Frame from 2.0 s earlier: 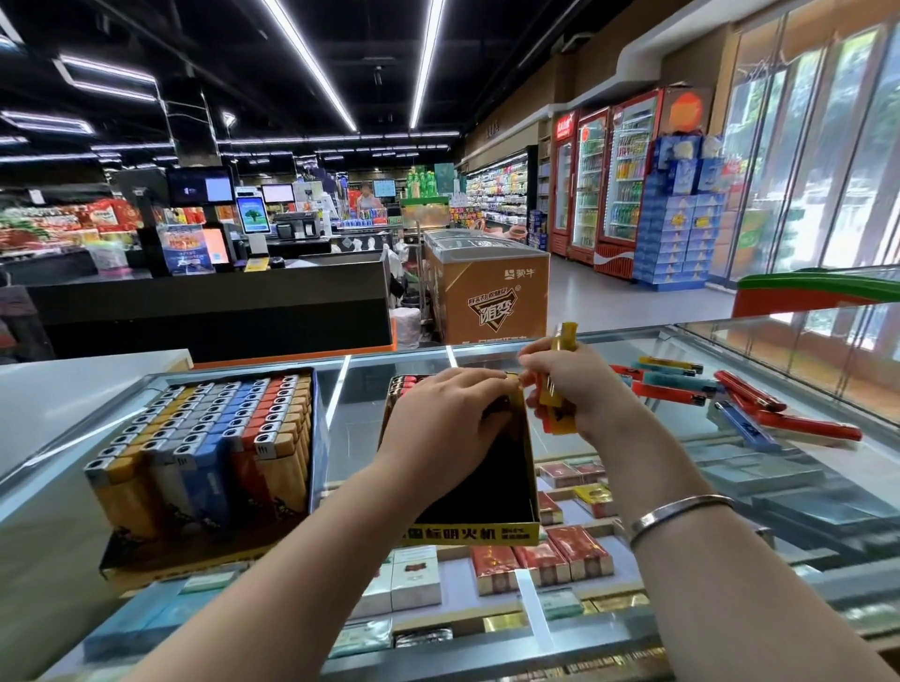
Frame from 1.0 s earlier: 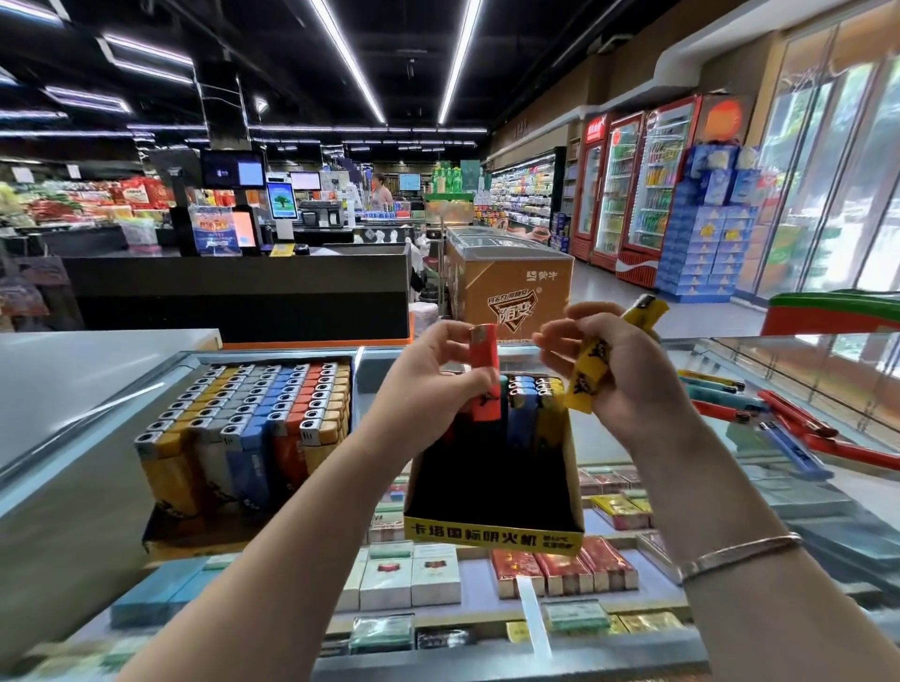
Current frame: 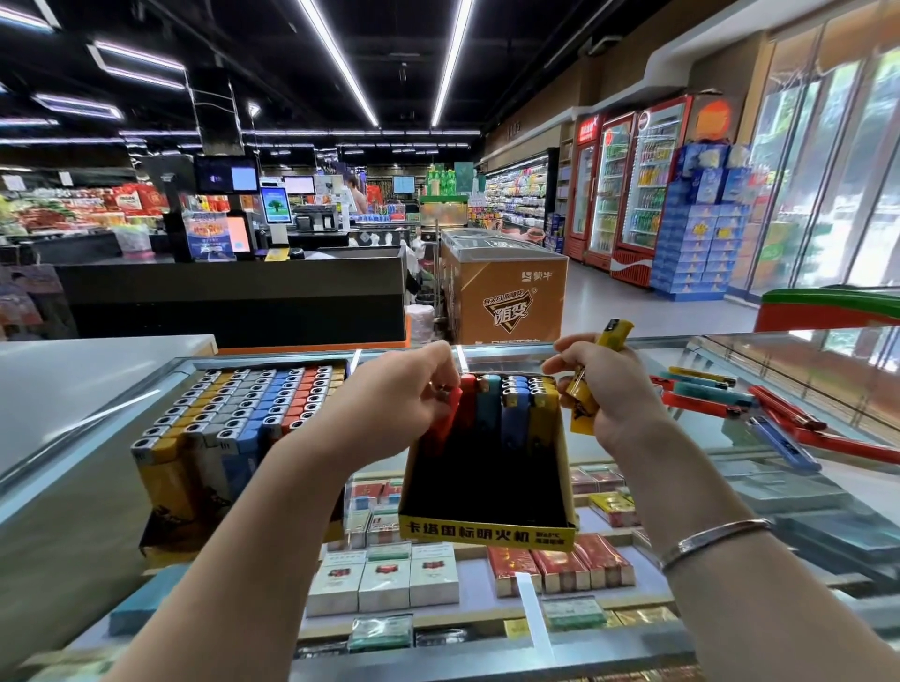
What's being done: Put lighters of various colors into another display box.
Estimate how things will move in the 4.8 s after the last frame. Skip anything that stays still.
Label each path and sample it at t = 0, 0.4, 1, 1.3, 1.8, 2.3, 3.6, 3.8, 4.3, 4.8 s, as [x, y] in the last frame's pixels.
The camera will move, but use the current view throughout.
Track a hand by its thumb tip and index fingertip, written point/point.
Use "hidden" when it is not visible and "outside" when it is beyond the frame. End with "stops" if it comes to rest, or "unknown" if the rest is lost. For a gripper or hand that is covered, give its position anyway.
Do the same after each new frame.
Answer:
black and yellow display box: [488, 464] [478, 461] [459, 453] [465, 460] [497, 465] [513, 478] stops
red lighter: [447, 416] [432, 408] [424, 401] [431, 406] [445, 418] hidden hidden hidden hidden hidden
yellow lighter: [582, 402] [579, 405] [575, 421] [591, 422] [608, 413] [548, 359] [556, 420] [558, 423] [561, 425] [562, 430]
yellow lighter: [609, 345] [603, 348] [562, 362] [569, 364] [597, 354] [586, 339] [585, 375] [588, 377] [589, 378] [596, 346]
left hand: [450, 407]/[460, 391] [431, 397]/[439, 390] [418, 375]/[429, 375] [421, 383]/[437, 387] [452, 405]/[453, 389] [545, 409]/[537, 354] [542, 417]/[555, 384] [547, 412]/[565, 386] [550, 426]/[564, 404] [565, 409]/[564, 347]
right hand: [563, 355]/[556, 348] [559, 359]/[550, 353] [519, 371]/[519, 382] [524, 378]/[525, 387] [558, 353]/[558, 362] [552, 307]/[542, 310] [541, 369]/[524, 374] [539, 367]/[521, 375] [538, 366]/[516, 376] [593, 294]/[533, 343]

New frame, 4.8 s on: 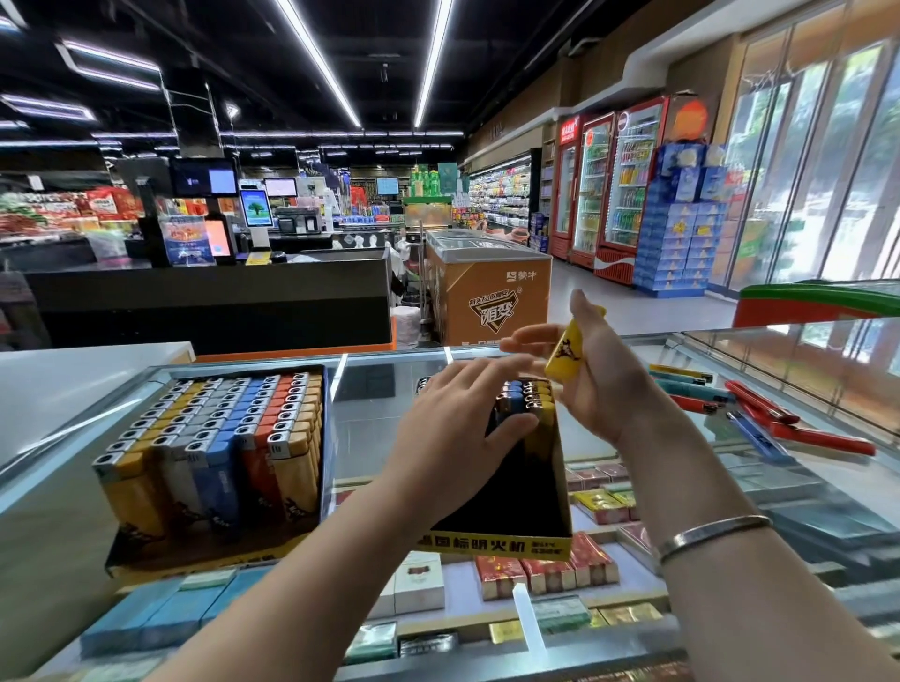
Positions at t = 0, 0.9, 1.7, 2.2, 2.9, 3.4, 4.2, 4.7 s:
yellow lighter: [571, 347] [496, 354] [523, 439] [543, 441] [562, 424] stops
left hand: [543, 411]/[541, 348] [506, 376]/[483, 341] [529, 434]/[549, 396] [539, 428]/[556, 393] [525, 436]/[519, 369] [533, 413]/[528, 359] [526, 414]/[527, 358] [531, 418]/[531, 351]
right hand: [569, 294]/[511, 345] [540, 329]/[510, 374] [515, 371]/[501, 394] [513, 371]/[498, 392] [514, 372]/[500, 389] [665, 404]/[665, 385] [652, 406]/[643, 385] [616, 320]/[610, 309]

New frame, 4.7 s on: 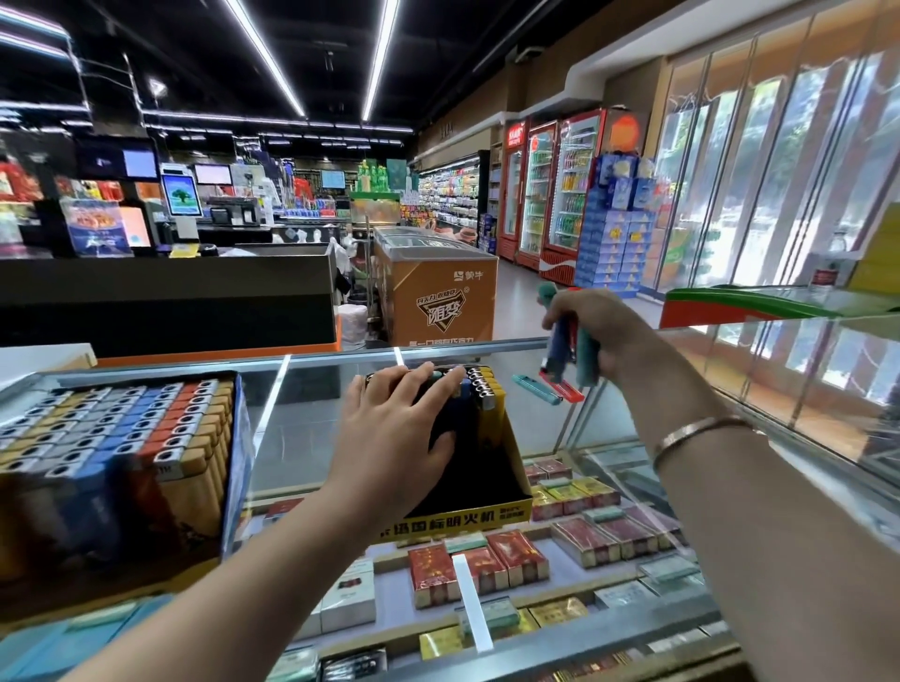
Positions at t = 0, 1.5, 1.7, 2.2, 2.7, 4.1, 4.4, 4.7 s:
blue lighter: [558, 347] [434, 420] [443, 421] stops
teal lighter: [548, 302] [490, 360] [490, 360] [489, 360] [513, 344] [404, 401] [419, 400] [420, 402]
red lighter: [572, 337] [506, 392] [505, 391] [505, 389] [526, 368] [511, 380] stops
teal lighter: [588, 356] [528, 425] [527, 425] [526, 427] [532, 410] [527, 416] [525, 426] [525, 427]
left hand: [459, 421]/[459, 353] [439, 394]/[438, 368] [452, 391]/[453, 368] [452, 392]/[455, 372] [453, 431]/[464, 363] [413, 383]/[413, 365] [426, 379]/[432, 353] [425, 385]/[433, 353]
right hand: [543, 322]/[538, 311] [466, 374]/[471, 369] [465, 374]/[469, 363] [465, 374]/[470, 361] [486, 341]/[488, 340] [481, 344]/[478, 353] [470, 358]/[469, 371] [469, 365]/[464, 372]

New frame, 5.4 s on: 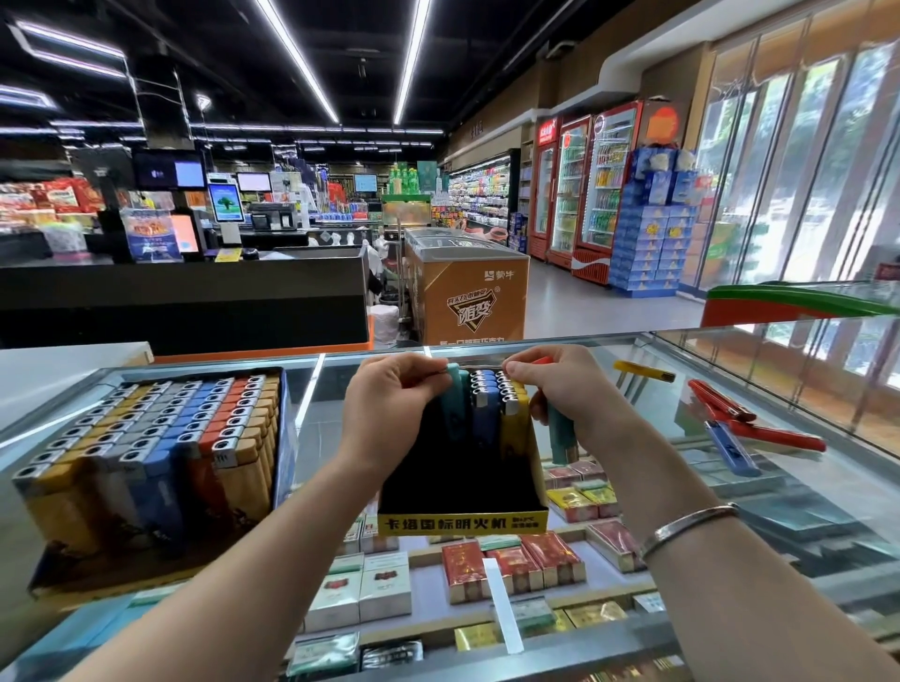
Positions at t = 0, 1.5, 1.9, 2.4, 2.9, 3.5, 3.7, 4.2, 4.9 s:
red lighter: [541, 385] [541, 382] [541, 382] [541, 379] [540, 380] [520, 353] [498, 344] [412, 376] [396, 419]
teal lighter: [561, 426] [561, 426] [562, 427] [562, 426] [563, 426] [543, 389] [538, 397] [567, 437] [565, 438]
left hand: [451, 378]/[454, 365] [462, 373]/[467, 358] [472, 382]/[476, 366] [454, 378]/[460, 367] [447, 386]/[457, 371] [529, 403]/[536, 346] [497, 357]/[517, 323] [421, 355]/[414, 331] [415, 403]/[410, 388]
right hand: [504, 364]/[500, 371] [503, 364]/[500, 371] [503, 362]/[500, 370] [502, 364]/[500, 369] [506, 361]/[505, 368] [528, 300]/[502, 304] [515, 305]/[483, 324] [495, 358]/[499, 376] [495, 359]/[497, 373]

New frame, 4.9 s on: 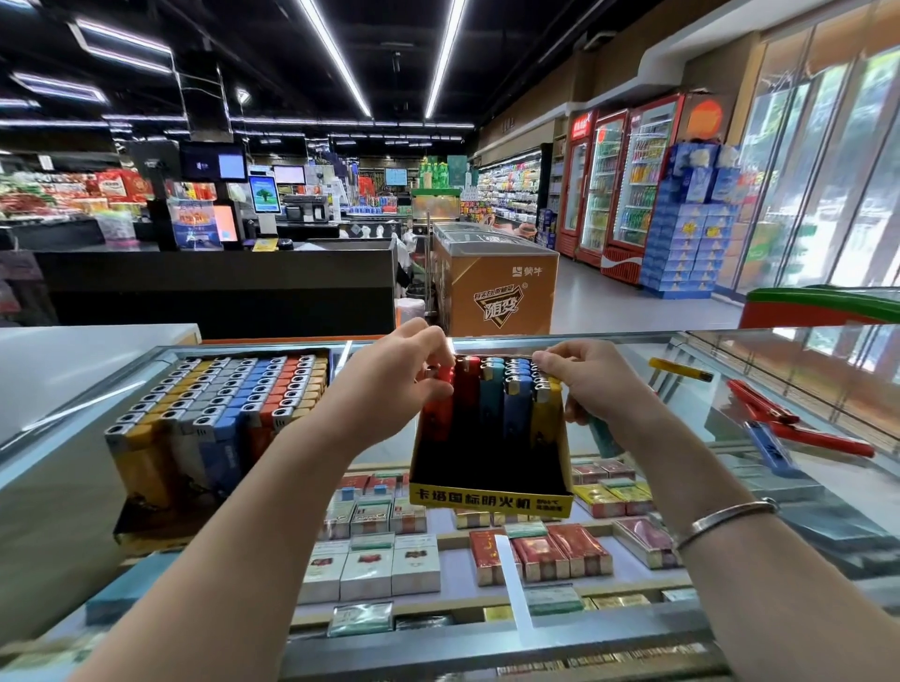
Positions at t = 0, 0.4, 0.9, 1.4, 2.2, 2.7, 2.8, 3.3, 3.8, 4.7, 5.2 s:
black and yellow display box: [491, 440] [491, 440] [477, 437] [481, 439] [481, 438] [479, 440] [481, 441] [484, 443] [548, 433] stops
teal lighter: [602, 430] [603, 430] [599, 429] [605, 382] [486, 321] [474, 367] [474, 377] [485, 401] [483, 405] [526, 398] [526, 398]
left hand: [456, 388]/[453, 373] [451, 394]/[446, 378] [446, 396]/[450, 369] [484, 378]/[475, 333] [464, 318]/[476, 308] [470, 350]/[473, 326] [475, 359]/[483, 336] [492, 381]/[506, 357] [474, 389]/[500, 358] [494, 383]/[514, 347] [528, 376]/[546, 343]
right hand: [534, 350]/[535, 364] [533, 349]/[537, 363] [531, 349]/[535, 365] [597, 299]/[580, 316] [574, 298]/[550, 303] [524, 357]/[510, 376] [524, 356]/[510, 376] [521, 360]/[508, 379] [578, 331]/[566, 360] [636, 379]/[637, 369] [651, 375]/[643, 365]

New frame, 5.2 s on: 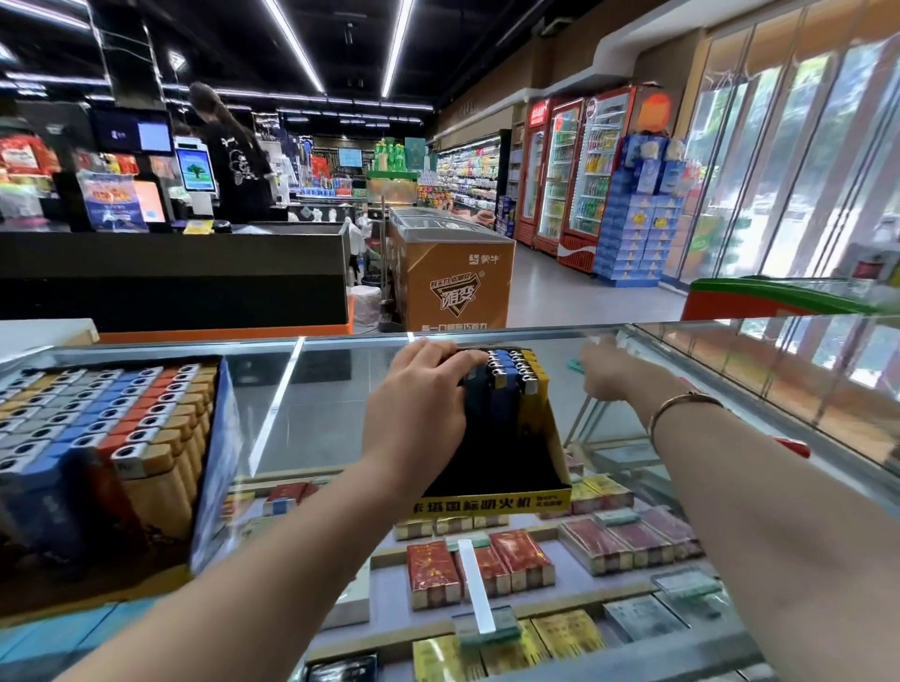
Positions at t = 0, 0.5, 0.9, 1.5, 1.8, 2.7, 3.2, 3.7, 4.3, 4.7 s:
bunch of red, teal and yellow lighters: [588, 367] [608, 356] [633, 338] [680, 385] [670, 363] [514, 339] [494, 342] [520, 324] [536, 352] [532, 350]
red lighter: hidden hidden hidden hidden hidden [480, 343] [451, 354] [396, 359] [366, 435] [363, 449]
left hand: [460, 380]/[481, 343] [452, 382]/[478, 349] [448, 378]/[478, 345] [443, 385]/[476, 352] [440, 386]/[477, 353] [473, 402]/[482, 337] [456, 358]/[442, 313] [399, 355]/[390, 304] [386, 413]/[395, 388] [376, 437]/[378, 418]
right hand: [597, 372]/[589, 360] [619, 361]/[623, 356] [636, 346]/[639, 340] [689, 414]/[697, 392] [657, 385]/[672, 370] [459, 322]/[470, 321] [436, 343]/[427, 330] [470, 338]/[484, 300] [499, 358]/[515, 326] [497, 358]/[513, 322]

